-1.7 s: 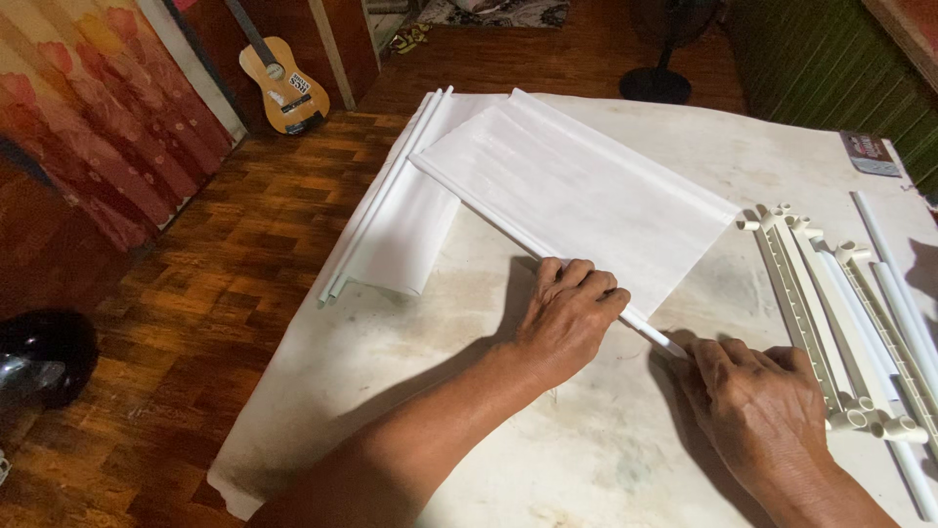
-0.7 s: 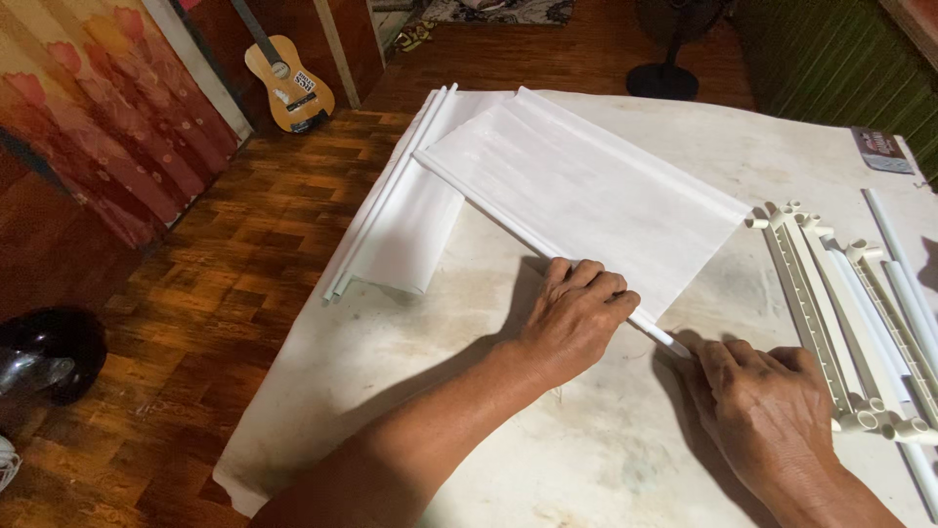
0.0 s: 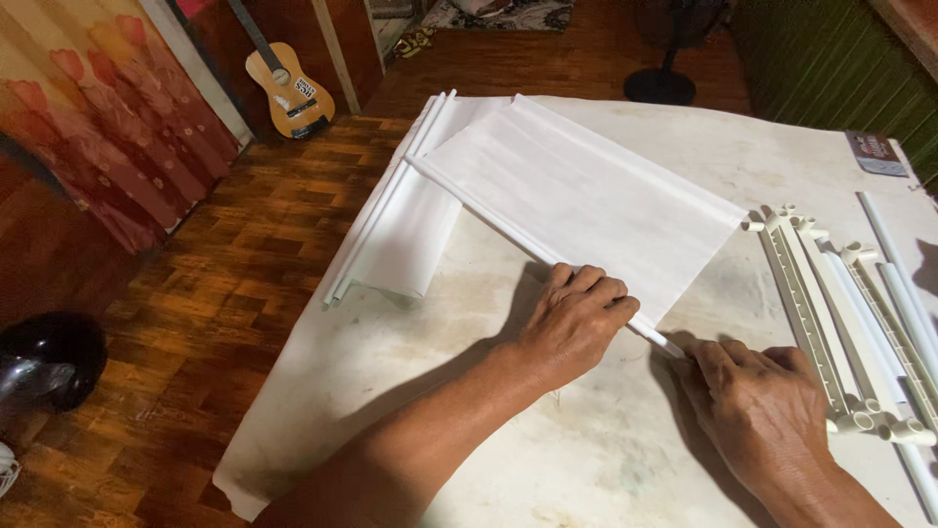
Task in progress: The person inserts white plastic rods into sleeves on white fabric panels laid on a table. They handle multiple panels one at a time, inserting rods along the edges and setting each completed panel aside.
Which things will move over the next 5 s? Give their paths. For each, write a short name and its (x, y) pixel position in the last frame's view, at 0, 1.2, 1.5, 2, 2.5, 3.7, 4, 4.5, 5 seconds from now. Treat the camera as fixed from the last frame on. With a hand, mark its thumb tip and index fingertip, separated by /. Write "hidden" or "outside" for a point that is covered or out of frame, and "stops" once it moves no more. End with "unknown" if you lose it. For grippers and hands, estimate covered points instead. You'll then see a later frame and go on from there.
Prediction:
left hand: (607, 312)/(628, 308) (602, 310)/(628, 309) (600, 310)/(627, 308) (599, 312)/(627, 308) (579, 301)/(605, 274) (577, 298)/(596, 283) (579, 280)/(567, 249) (598, 279)/(583, 268) (604, 328)/(629, 317)
right hand: (668, 367)/(696, 355) (668, 361)/(687, 347) (669, 366)/(689, 351) (658, 365)/(677, 333) (670, 370)/(678, 338) (665, 365)/(680, 348) (663, 362)/(676, 350) (647, 372)/(660, 350) (647, 372)/(661, 351)

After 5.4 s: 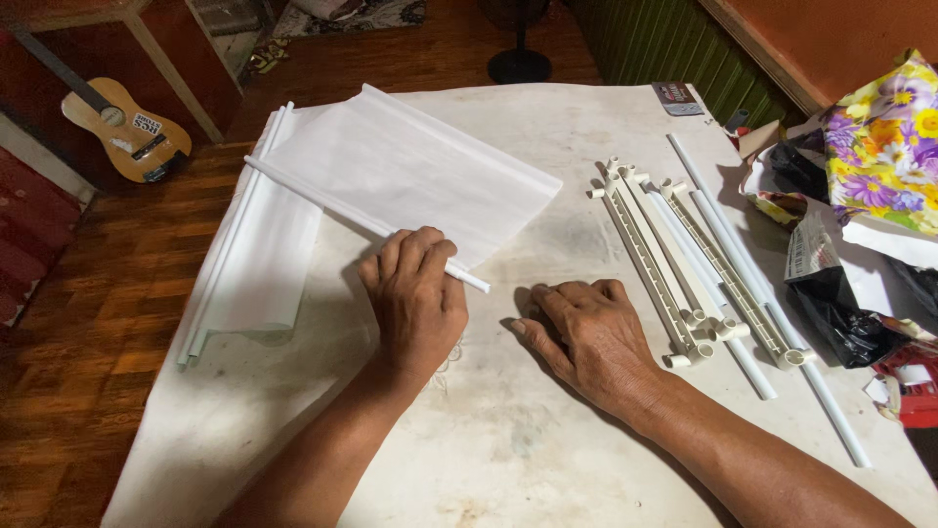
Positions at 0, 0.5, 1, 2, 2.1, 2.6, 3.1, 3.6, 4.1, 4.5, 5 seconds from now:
white fabric panel: (413, 176) (443, 214) (442, 211) (443, 222) (441, 225) stops
white plastic rod: (363, 220) (402, 275) (406, 254) (377, 271) stops
white plastic rod: (750, 271) (750, 271) (750, 271) (750, 271) (750, 271) (750, 271) (758, 285) (754, 281) (757, 276) (753, 264) (667, 295)
left hand: (441, 270)/(449, 250) (501, 323)/(509, 303) (475, 282)/(490, 276) (506, 305)/(499, 281) (511, 315)/(503, 287) (494, 306)/(486, 291) (485, 300)/(476, 289) stops
right hand: (519, 334)/(537, 300) (559, 317)/(571, 242) (566, 296)/(567, 269) (533, 327)/(537, 299) (532, 329)/(529, 304) (610, 271)/(614, 258) (743, 239)/(751, 246) (732, 245)/(746, 240) (717, 233)/(745, 237) (717, 222)/(738, 212) (631, 273)/(629, 243)

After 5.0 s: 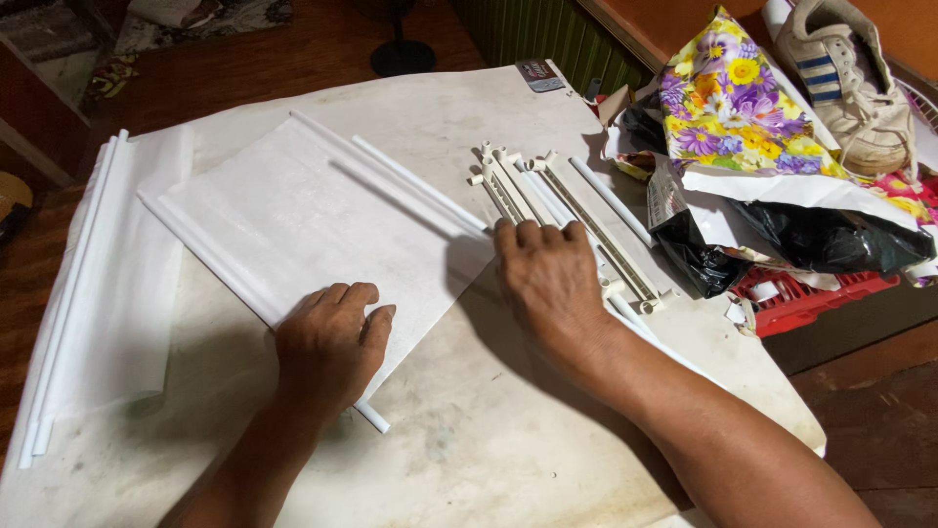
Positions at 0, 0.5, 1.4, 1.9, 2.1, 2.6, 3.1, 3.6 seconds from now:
white fabric panel: (322, 246) (314, 244) (325, 241) (306, 229) (295, 226) stops
white plastic rod: (255, 304) (248, 309) (258, 306) (233, 285) (223, 280) (225, 303) (231, 302) (231, 298)
white plastic rod: (550, 274) (546, 263) (528, 273) (538, 278) (546, 280) (560, 274) (605, 262) (599, 276)
left hand: (383, 309)/(372, 299) (424, 346)/(392, 305) (378, 314)/(384, 306) (337, 293)/(328, 277) (323, 290)/(318, 275) (407, 323)/(397, 302) (403, 320)/(392, 302) (400, 318)/(387, 308)
right hand: (521, 257)/(514, 228) (523, 254)/(519, 221) (500, 274)/(516, 266) (504, 263)/(523, 266) (509, 256)/(528, 255) (524, 263)/(536, 251) (548, 255)/(560, 245) (539, 257)/(553, 242)

